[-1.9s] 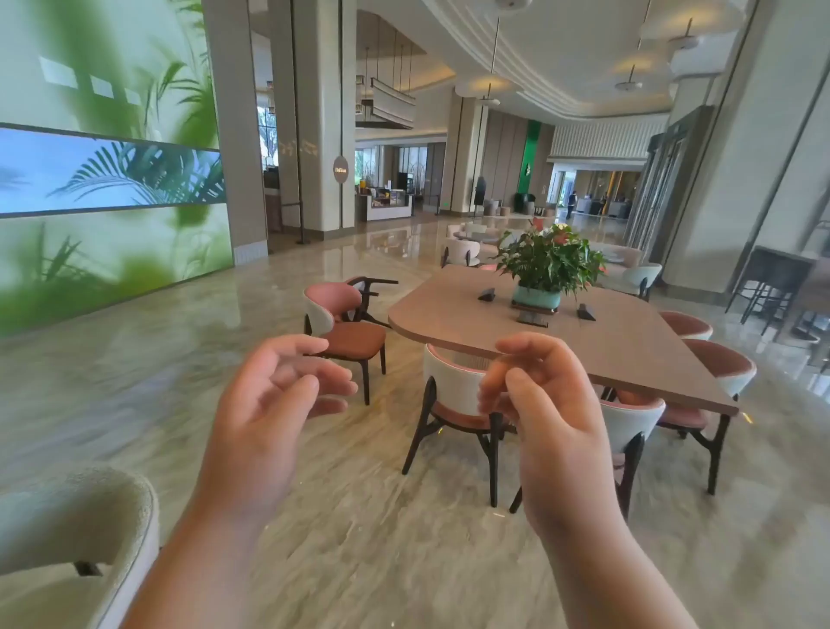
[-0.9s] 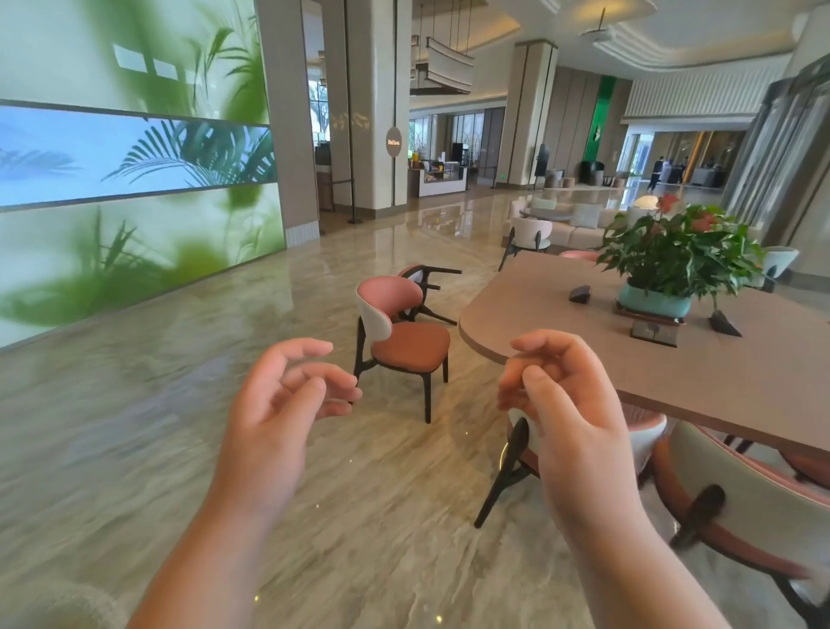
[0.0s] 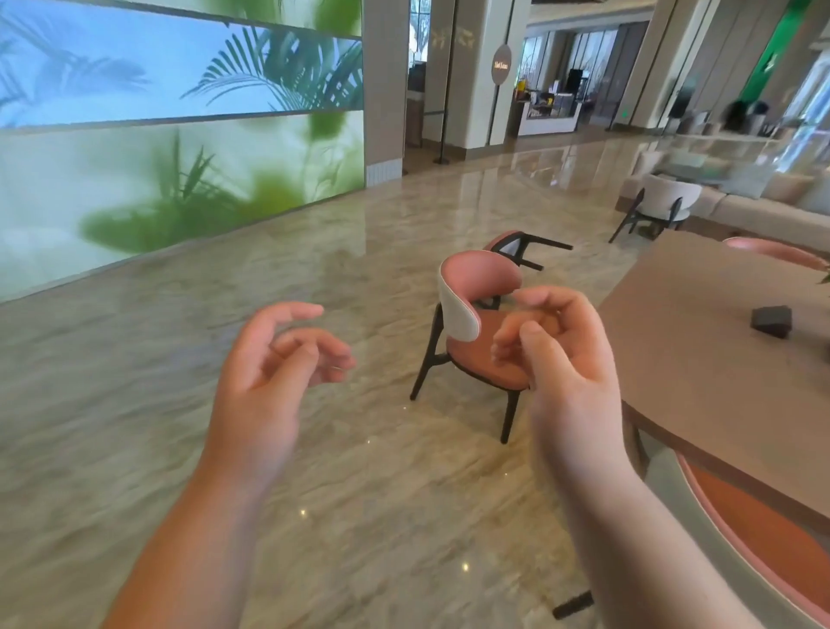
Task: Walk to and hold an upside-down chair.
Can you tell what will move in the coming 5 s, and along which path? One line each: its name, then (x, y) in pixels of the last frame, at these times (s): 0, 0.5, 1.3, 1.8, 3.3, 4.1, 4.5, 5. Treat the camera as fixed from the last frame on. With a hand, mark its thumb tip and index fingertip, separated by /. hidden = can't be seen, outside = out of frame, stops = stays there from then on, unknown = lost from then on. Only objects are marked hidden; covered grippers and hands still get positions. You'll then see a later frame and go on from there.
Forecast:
left hand: (311, 348)/(319, 317) (298, 234)/(304, 217) (340, 171)/(343, 160) (318, 145)/(321, 137) (385, 123)/(389, 119) (435, 124)/(439, 121) (451, 127)/(454, 124) (473, 130)/(477, 126)
right hand: (528, 334)/(515, 305) (426, 239)/(417, 223) (401, 172)/(397, 164) (357, 145)/(355, 134) (405, 125)/(404, 119) (451, 131)/(451, 126) (462, 132)/(463, 127) (474, 131)/(477, 127)

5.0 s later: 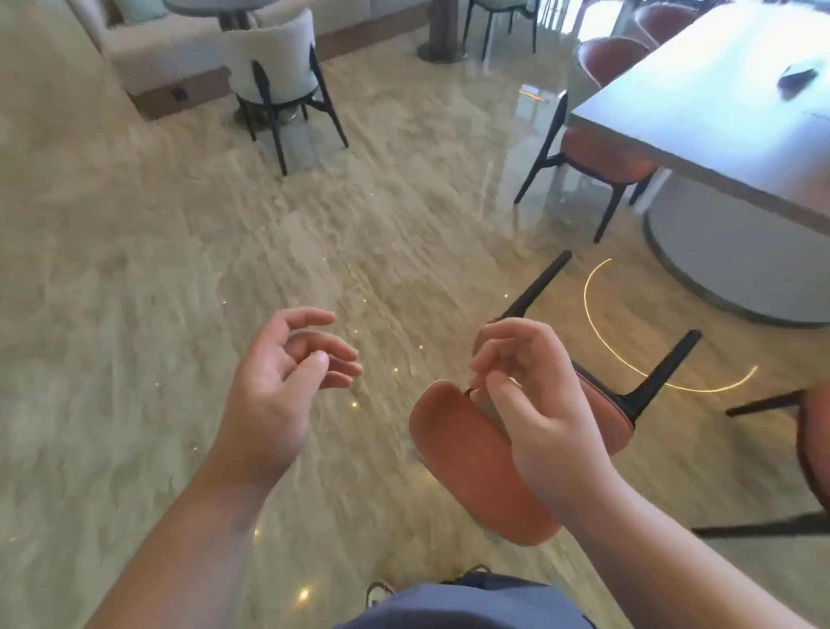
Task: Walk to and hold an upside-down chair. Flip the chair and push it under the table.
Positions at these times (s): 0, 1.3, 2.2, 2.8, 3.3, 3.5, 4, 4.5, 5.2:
orange padded chair with curved back: (571, 415) (571, 415) (571, 415) (496, 441) (494, 438) (496, 435) (540, 391) (584, 331) (643, 270)
left hand: (316, 355)/(333, 320) (496, 363)/(512, 356) (443, 473)/(453, 470) (433, 468)/(436, 467) (433, 466)/(436, 462) (435, 462)/(437, 458) (463, 416)/(461, 415) (521, 343)/(514, 347) (578, 277)/(568, 287)
right hand: (497, 376)/(484, 338) (576, 429)/(583, 410) (471, 505)/(470, 495) (475, 519)/(480, 517) (481, 515)/(485, 514) (485, 513)/(490, 513) (527, 477)/(530, 478) (590, 399)/(594, 410) (650, 329)/(645, 332)

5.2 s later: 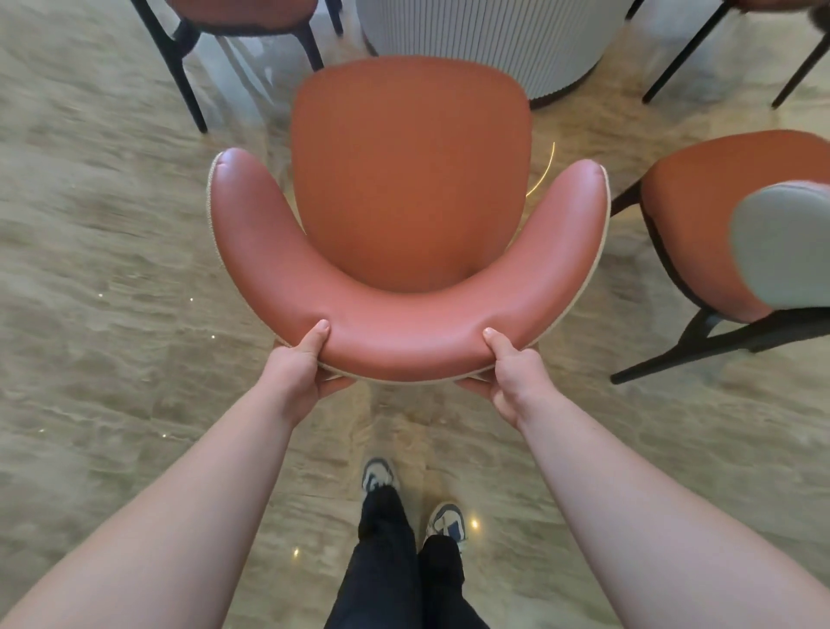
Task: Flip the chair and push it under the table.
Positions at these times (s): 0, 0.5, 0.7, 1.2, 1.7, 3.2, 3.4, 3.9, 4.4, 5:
orange padded chair with curved back: (410, 240) (405, 155) (405, 132) (413, 108) (411, 94) (407, 85) (408, 84) (416, 66) (404, 86) (410, 101)
left hand: (328, 325)/(330, 340) (331, 221)/(332, 238) (333, 191)/(334, 208) (333, 151)/(330, 178) (334, 134)/(335, 172) (297, 110)/(258, 76) (296, 110)/(259, 76) (273, 101)/(272, 93) (276, 77)/(267, 97) (293, 68)/(272, 94)
right hand: (482, 333)/(478, 339) (487, 226)/(493, 237) (486, 195)/(495, 204) (482, 164)/(492, 171) (488, 139)/(489, 162) (516, 113)/(557, 83) (519, 113)/(557, 81) (555, 88)/(574, 84) (538, 75)/(559, 95) (532, 72)/(565, 101)

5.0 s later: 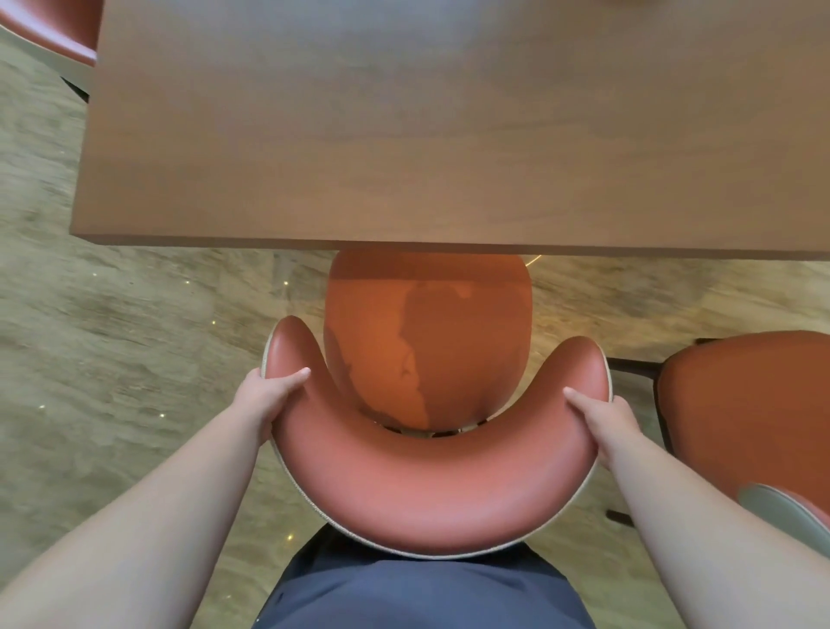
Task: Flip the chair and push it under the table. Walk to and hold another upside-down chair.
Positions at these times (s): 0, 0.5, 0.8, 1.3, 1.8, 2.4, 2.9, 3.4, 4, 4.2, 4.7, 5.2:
orange padded chair with curved back: (432, 396) (433, 397) (430, 387) (418, 345) (414, 343) (410, 339) (512, 327) stops
left hand: (312, 373)/(288, 373) (301, 364)/(285, 359) (293, 342)/(282, 338) (279, 288)/(263, 290) (280, 277)/(266, 281) (270, 274)/(251, 271) (293, 310)/(315, 279) (582, 427)/(631, 404) outside outside outside outside
right hand: (561, 389)/(591, 398) (570, 392)/(580, 384) (576, 368)/(580, 362) (557, 304)/(565, 302) (550, 292)/(564, 293) (564, 298)/(582, 288) (618, 390)/(624, 352) outside outside outside outside outside

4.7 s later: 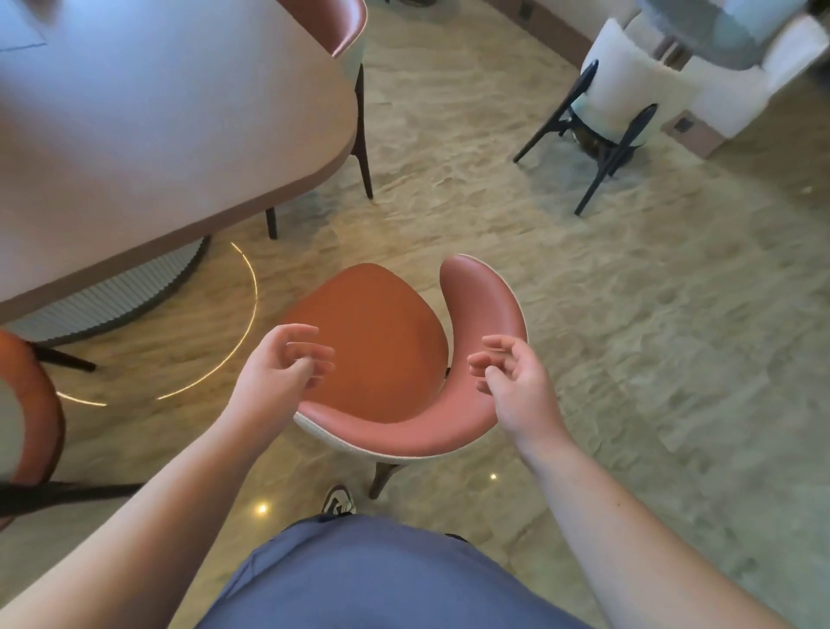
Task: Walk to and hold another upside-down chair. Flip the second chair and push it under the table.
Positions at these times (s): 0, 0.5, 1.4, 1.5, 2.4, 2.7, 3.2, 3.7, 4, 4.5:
orange padded chair with curved back: (402, 363) (402, 363) (401, 373) (401, 374) (401, 375) (388, 367) (342, 355) (296, 339) (274, 330) (252, 325)
left hand: (297, 369)/(317, 337) (329, 361)/(329, 338) (365, 415)/(342, 440) (360, 410)/(342, 438) (333, 416)/(321, 424) (311, 407)/(298, 414) (227, 394)/(214, 400) (150, 357)/(139, 368) (120, 344)/(109, 353) (92, 322)/(81, 331)
right hand: (496, 373)/(483, 344) (484, 298)/(467, 284) (477, 288)/(487, 263) (474, 288)/(484, 269) (468, 281)/(470, 274) (457, 269)/(458, 263) (414, 254)/(417, 249) (362, 239)/(366, 236) (333, 231)/(336, 225) (309, 226)/(316, 222)

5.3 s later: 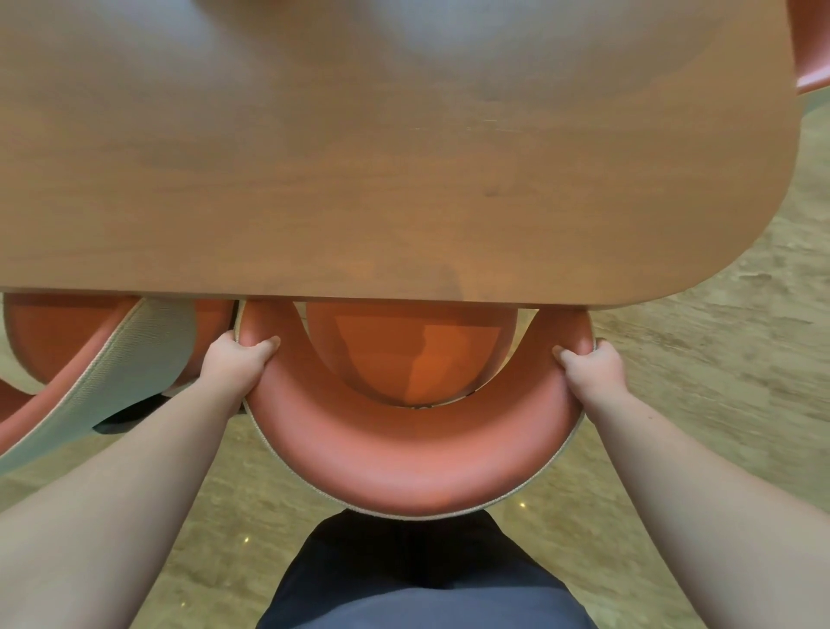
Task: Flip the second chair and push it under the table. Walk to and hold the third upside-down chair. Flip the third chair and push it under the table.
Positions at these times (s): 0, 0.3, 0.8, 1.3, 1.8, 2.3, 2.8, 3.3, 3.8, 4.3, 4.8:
left hand: (277, 335)/(261, 343) (280, 367)/(239, 331) (313, 429)/(324, 428) (306, 423)/(321, 400) (178, 448)/(211, 419) outside unknown
right hand: (554, 345)/(574, 352) (551, 376)/(584, 341) (505, 434)/(498, 428) (508, 435)/(493, 417) (482, 431)/(446, 421) (223, 526)/(148, 516) unknown

